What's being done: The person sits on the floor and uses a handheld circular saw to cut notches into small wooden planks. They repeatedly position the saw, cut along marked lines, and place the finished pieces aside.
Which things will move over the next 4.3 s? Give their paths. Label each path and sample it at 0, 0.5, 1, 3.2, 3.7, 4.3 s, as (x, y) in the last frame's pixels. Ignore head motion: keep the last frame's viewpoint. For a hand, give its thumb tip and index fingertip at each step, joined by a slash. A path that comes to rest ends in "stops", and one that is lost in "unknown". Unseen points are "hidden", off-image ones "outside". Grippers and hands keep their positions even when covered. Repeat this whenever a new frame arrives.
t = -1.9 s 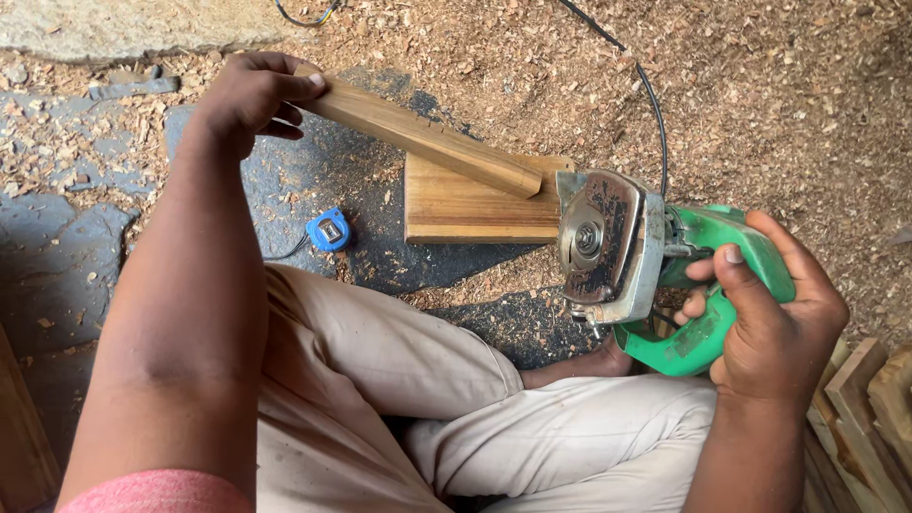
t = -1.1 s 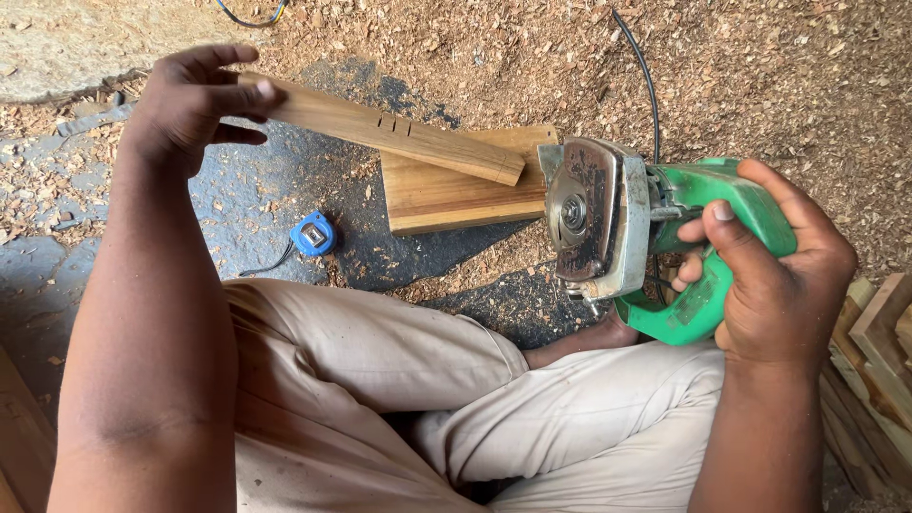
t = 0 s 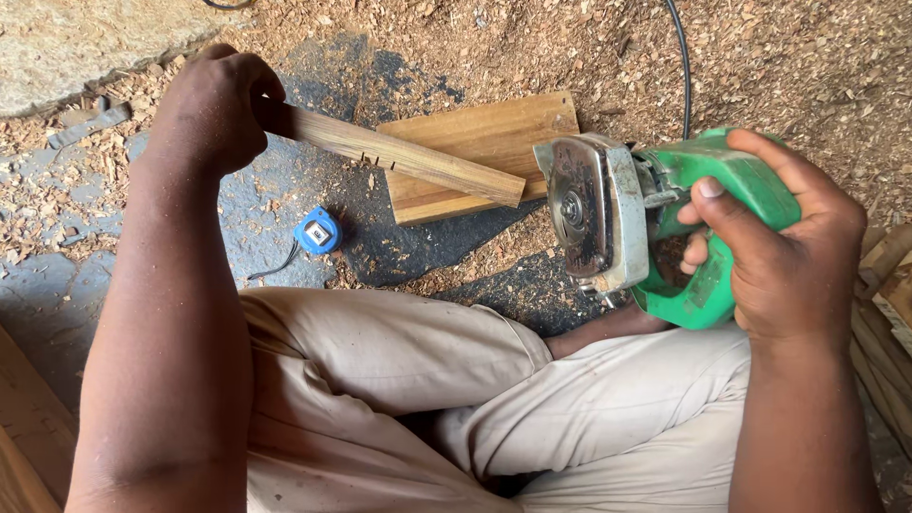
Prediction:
green handheld circular saw: (663, 221) (653, 210) (655, 199) (416, 211) (415, 195) (422, 190)
narrow notched wooden plank: (382, 151) (382, 147) (398, 135) (385, 116) (378, 89) (338, 94)
left hand: (257, 119)/(273, 96) (254, 109)/(274, 85) (272, 86)/(274, 67) (310, 32)/(312, 32) (313, 27)/(319, 26) (424, 43)/(401, 35)
right hand: (701, 188)/(725, 136) (676, 189)/(700, 140) (675, 183)/(702, 129) (433, 212)/(451, 157) (432, 195)/(450, 138) (439, 190)/(450, 133)

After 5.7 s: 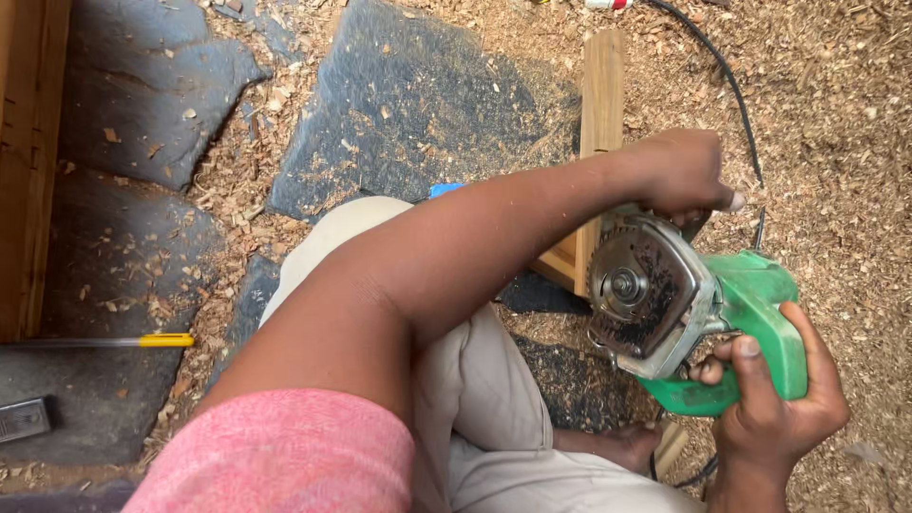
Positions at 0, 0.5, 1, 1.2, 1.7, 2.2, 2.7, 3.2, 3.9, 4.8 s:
green handheld circular saw: (694, 306) (701, 309) (695, 309) (693, 307) (691, 324) (692, 316) (679, 316) (685, 303) (718, 290) (770, 430)
narrow notched wooden plank: (600, 148) (600, 148) (600, 148) (600, 148) (600, 148) (600, 148) (600, 148) (600, 148) (600, 148) (579, 197)
left hand: (738, 201)/(695, 205) (721, 209)/(683, 226) (720, 206)/(684, 228) (720, 208)/(686, 227) (713, 233)/(672, 233) (706, 232)/(699, 227) (731, 260)/(749, 233) (708, 294)/(706, 240) (682, 304)/(674, 258) (597, 221)/(600, 203)
right hand: (743, 335)/(772, 307) (754, 334)/(779, 306) (756, 344)/(783, 312) (751, 338)/(780, 311) (767, 357)/(740, 372) (752, 356)/(732, 374) (729, 346)/(754, 325) (722, 324)/(749, 296) (726, 299)/(771, 269) (801, 438)/(833, 421)

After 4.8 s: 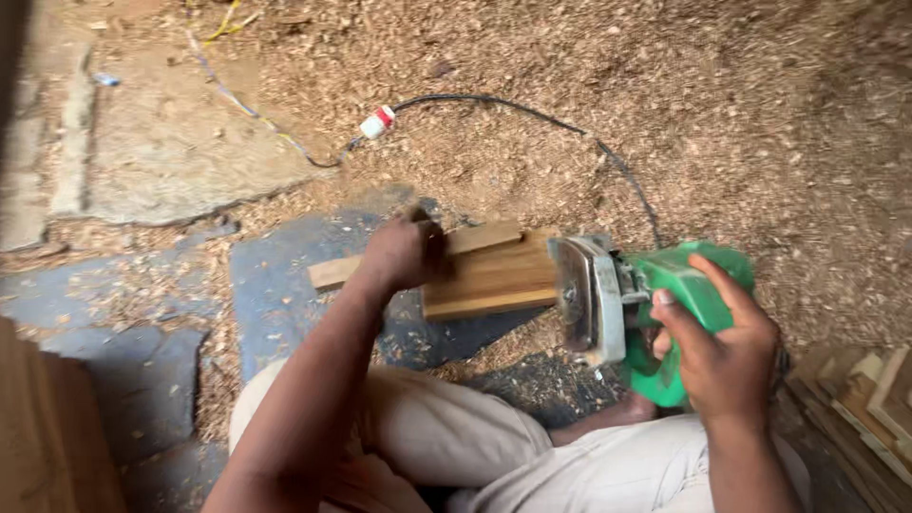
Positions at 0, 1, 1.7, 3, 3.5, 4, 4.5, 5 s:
green handheld circular saw: (644, 306) (561, 276) (558, 271) (543, 258) (542, 251) (539, 245) (538, 229) (565, 193)
left hand: (444, 256)/(439, 240) (450, 273)/(437, 253) (451, 276)/(438, 253) (450, 279)/(437, 256) (448, 277)/(435, 255) (447, 277)/(433, 257) (444, 276)/(432, 258) (441, 276)/(438, 252)
right hand: (661, 295)/(683, 255) (573, 275)/(597, 244) (572, 268)/(597, 235) (563, 250)/(586, 219) (563, 243)/(585, 209) (559, 235)/(578, 202) (558, 212)/(577, 178) (585, 165)/(611, 131)

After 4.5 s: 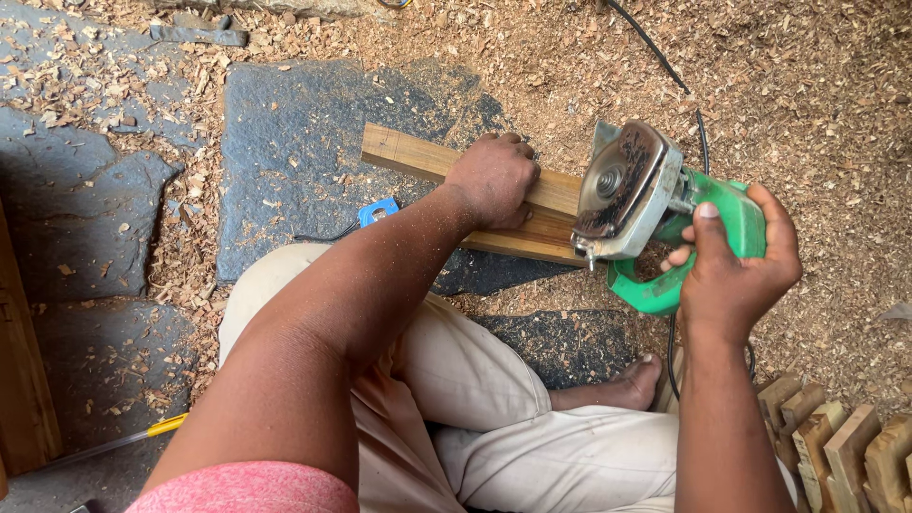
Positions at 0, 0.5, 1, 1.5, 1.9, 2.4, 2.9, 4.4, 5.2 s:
green handheld circular saw: (667, 214) (723, 191) (769, 327) (770, 323) (757, 321) (689, 297) (683, 264) (750, 284) (657, 274)
narrow notched wooden plank: (484, 172) (488, 174) (487, 187) (487, 182) (485, 186) (482, 180) (482, 175) (507, 166) (473, 169)
left hand: (519, 212)/(513, 187) (517, 212)/(523, 183) (524, 224)/(524, 182) (526, 216)/(526, 175) (522, 223)/(530, 181) (520, 219)/(528, 181) (523, 217)/(527, 185) (523, 215)/(527, 166) (515, 212)/(507, 179)
right hand: (706, 208)/(745, 181) (776, 174)/(821, 148) (824, 328)/(862, 305) (822, 321)/(857, 297) (804, 321)/(840, 293) (704, 304)/(745, 278) (703, 270)/(747, 251) (796, 290)/(842, 263) (683, 284)/(715, 263)

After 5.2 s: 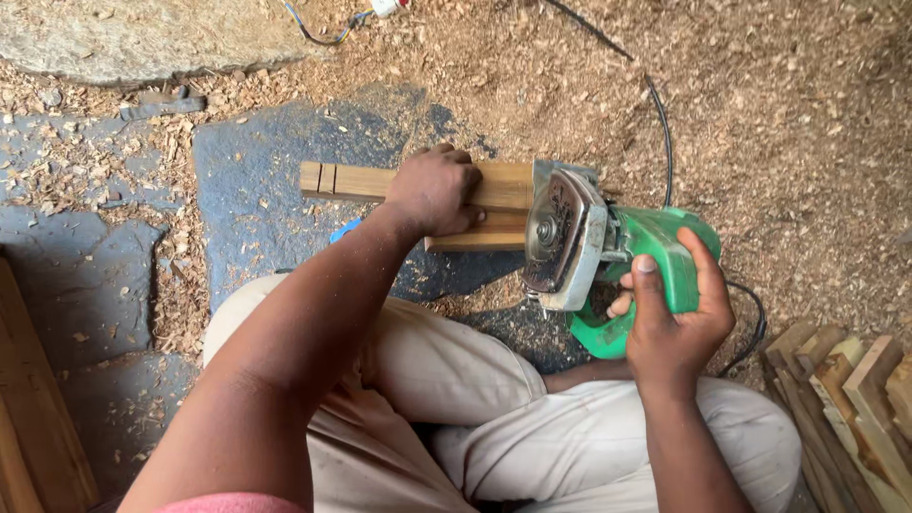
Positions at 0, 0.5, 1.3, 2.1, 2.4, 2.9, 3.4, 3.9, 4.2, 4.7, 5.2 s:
green handheld circular saw: (618, 252) (611, 241) (607, 237) (610, 231) (605, 228) (603, 223) (602, 220) (599, 212) (598, 209) (597, 191) (619, 134)
right hand: (643, 258)/(675, 229) (638, 247)/(673, 217) (639, 241)/(672, 211) (638, 234)/(675, 202) (638, 230)/(672, 198) (637, 226)/(672, 194) (635, 217)/(670, 185) (634, 210)/(668, 179) (632, 204)/(665, 174) (634, 184)/(667, 153) (663, 104)/(692, 75)

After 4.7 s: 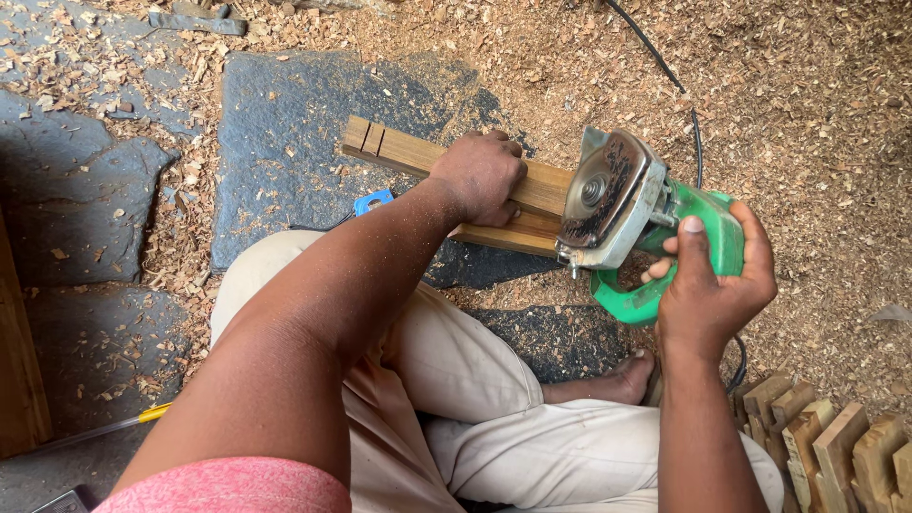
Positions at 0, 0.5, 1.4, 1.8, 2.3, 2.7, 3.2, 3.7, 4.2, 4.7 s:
green handheld circular saw: (650, 218) (683, 169) (655, 246) (666, 191) (758, 307) (726, 325) (698, 323) (703, 319) (692, 316) (695, 307)
narrow notched wooden plank: (466, 168) (467, 169) (467, 164) (467, 159) (459, 180) (467, 171) (471, 170) (464, 167) (477, 164) (649, 118)
left hand: (508, 212)/(503, 182) (505, 212)/(499, 189) (505, 210)/(499, 181) (506, 208)/(500, 182) (515, 208)/(505, 172) (518, 196)/(505, 164) (520, 200)/(517, 163) (514, 198)/(512, 164) (510, 184)/(522, 157) (676, 164)/(751, 158)
right hand: (691, 220)/(728, 199) (740, 151)/(770, 131) (698, 254)/(736, 234) (719, 180)/(748, 164) (823, 295)/(849, 268) (773, 307)/(794, 273) (737, 305)/(756, 272) (737, 304)/(757, 272) (723, 308)/(742, 277) (720, 291)/(741, 259)

